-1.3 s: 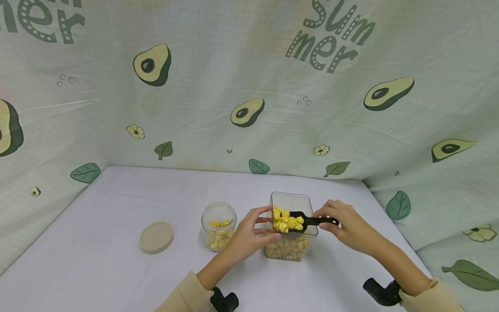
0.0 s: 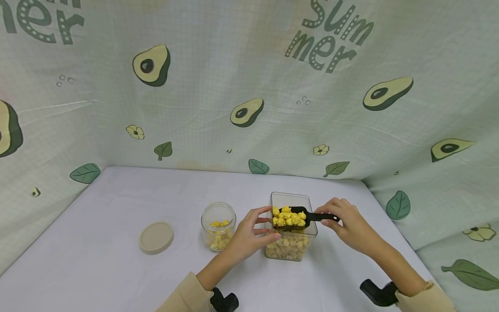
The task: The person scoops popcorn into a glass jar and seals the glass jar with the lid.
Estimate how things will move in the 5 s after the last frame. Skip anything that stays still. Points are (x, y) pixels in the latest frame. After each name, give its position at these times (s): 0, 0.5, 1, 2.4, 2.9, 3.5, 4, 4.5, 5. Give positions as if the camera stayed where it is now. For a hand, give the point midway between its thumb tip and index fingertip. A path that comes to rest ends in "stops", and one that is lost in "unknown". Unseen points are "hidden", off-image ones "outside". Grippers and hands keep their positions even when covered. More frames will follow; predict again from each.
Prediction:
black plastic scoop: (303, 217) (303, 217) (305, 217) (310, 211) (308, 209) (301, 207) (293, 205) (282, 204) (271, 205)
right hand: (320, 221) (320, 221) (323, 221) (330, 217) (328, 216) (320, 213) (313, 209) (301, 208) (290, 209)

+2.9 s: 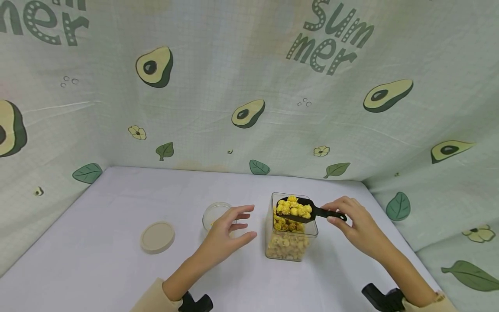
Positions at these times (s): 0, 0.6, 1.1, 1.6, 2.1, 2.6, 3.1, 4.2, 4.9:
black plastic scoop: (309, 210) (302, 207) (294, 205) (283, 204) (273, 205) (263, 206) (252, 207) (245, 206) (244, 206)
left hand: (257, 223) (224, 220) (210, 218) (210, 221) (211, 223) stops
right hand: (328, 216) (321, 213) (313, 210) (302, 209) (291, 209) (280, 210) (269, 211) (262, 204) (260, 204)

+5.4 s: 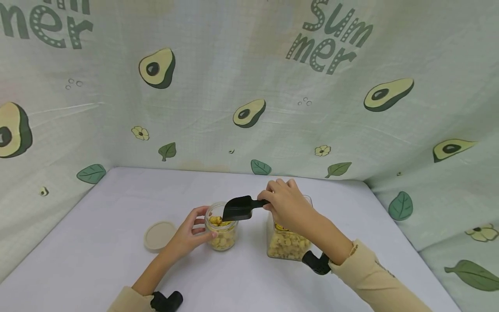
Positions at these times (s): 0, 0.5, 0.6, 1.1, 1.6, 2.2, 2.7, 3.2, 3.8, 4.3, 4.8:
black plastic scoop: (245, 206) (246, 205) (247, 204) (256, 201) (272, 197) (295, 197) (310, 200) (322, 204) (326, 205) stops
left hand: (213, 223) (214, 223) (213, 223) (213, 223) (213, 223) (213, 223) (213, 224) (213, 224) (222, 215) (262, 225) (278, 228)
right hand: (263, 206) (267, 205) (269, 205) (277, 205) (295, 203) (318, 205) (334, 209) (347, 212) stops

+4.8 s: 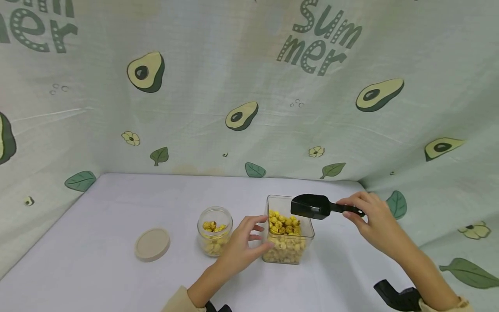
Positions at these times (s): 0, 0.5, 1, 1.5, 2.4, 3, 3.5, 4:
black plastic scoop: (321, 207) (318, 204) (313, 204) (305, 214) (302, 225) (301, 232) (301, 242) (299, 227)
right hand: (345, 213) (342, 207) (332, 199) (319, 203) (304, 208) (299, 214) (294, 218) (305, 218)

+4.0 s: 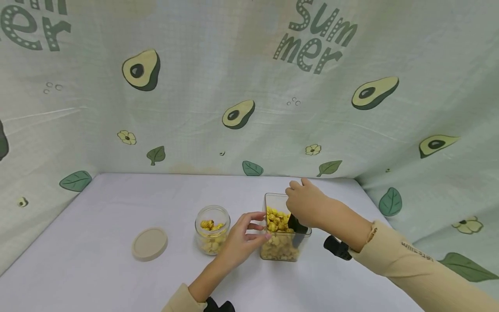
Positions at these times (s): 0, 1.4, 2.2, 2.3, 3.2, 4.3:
right hand: (302, 215) (306, 226) (309, 224) (310, 225) (313, 222) (315, 225)

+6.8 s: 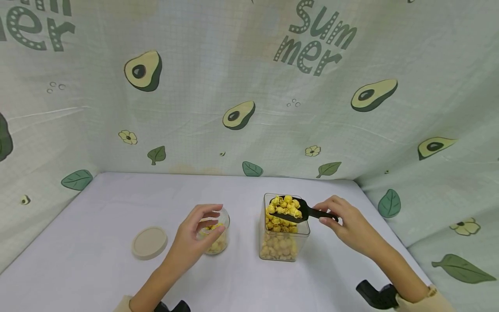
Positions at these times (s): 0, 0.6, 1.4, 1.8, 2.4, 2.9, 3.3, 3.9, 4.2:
black plastic scoop: (301, 210) (297, 209) (287, 206) (279, 205) (263, 205) (250, 207) (242, 209) (239, 210) (237, 208)
left hand: (223, 221) (194, 224) (203, 226) stops
right hand: (319, 218) (315, 216) (306, 213) (297, 212) (280, 211) (267, 210) (260, 211) (255, 211) (253, 208)

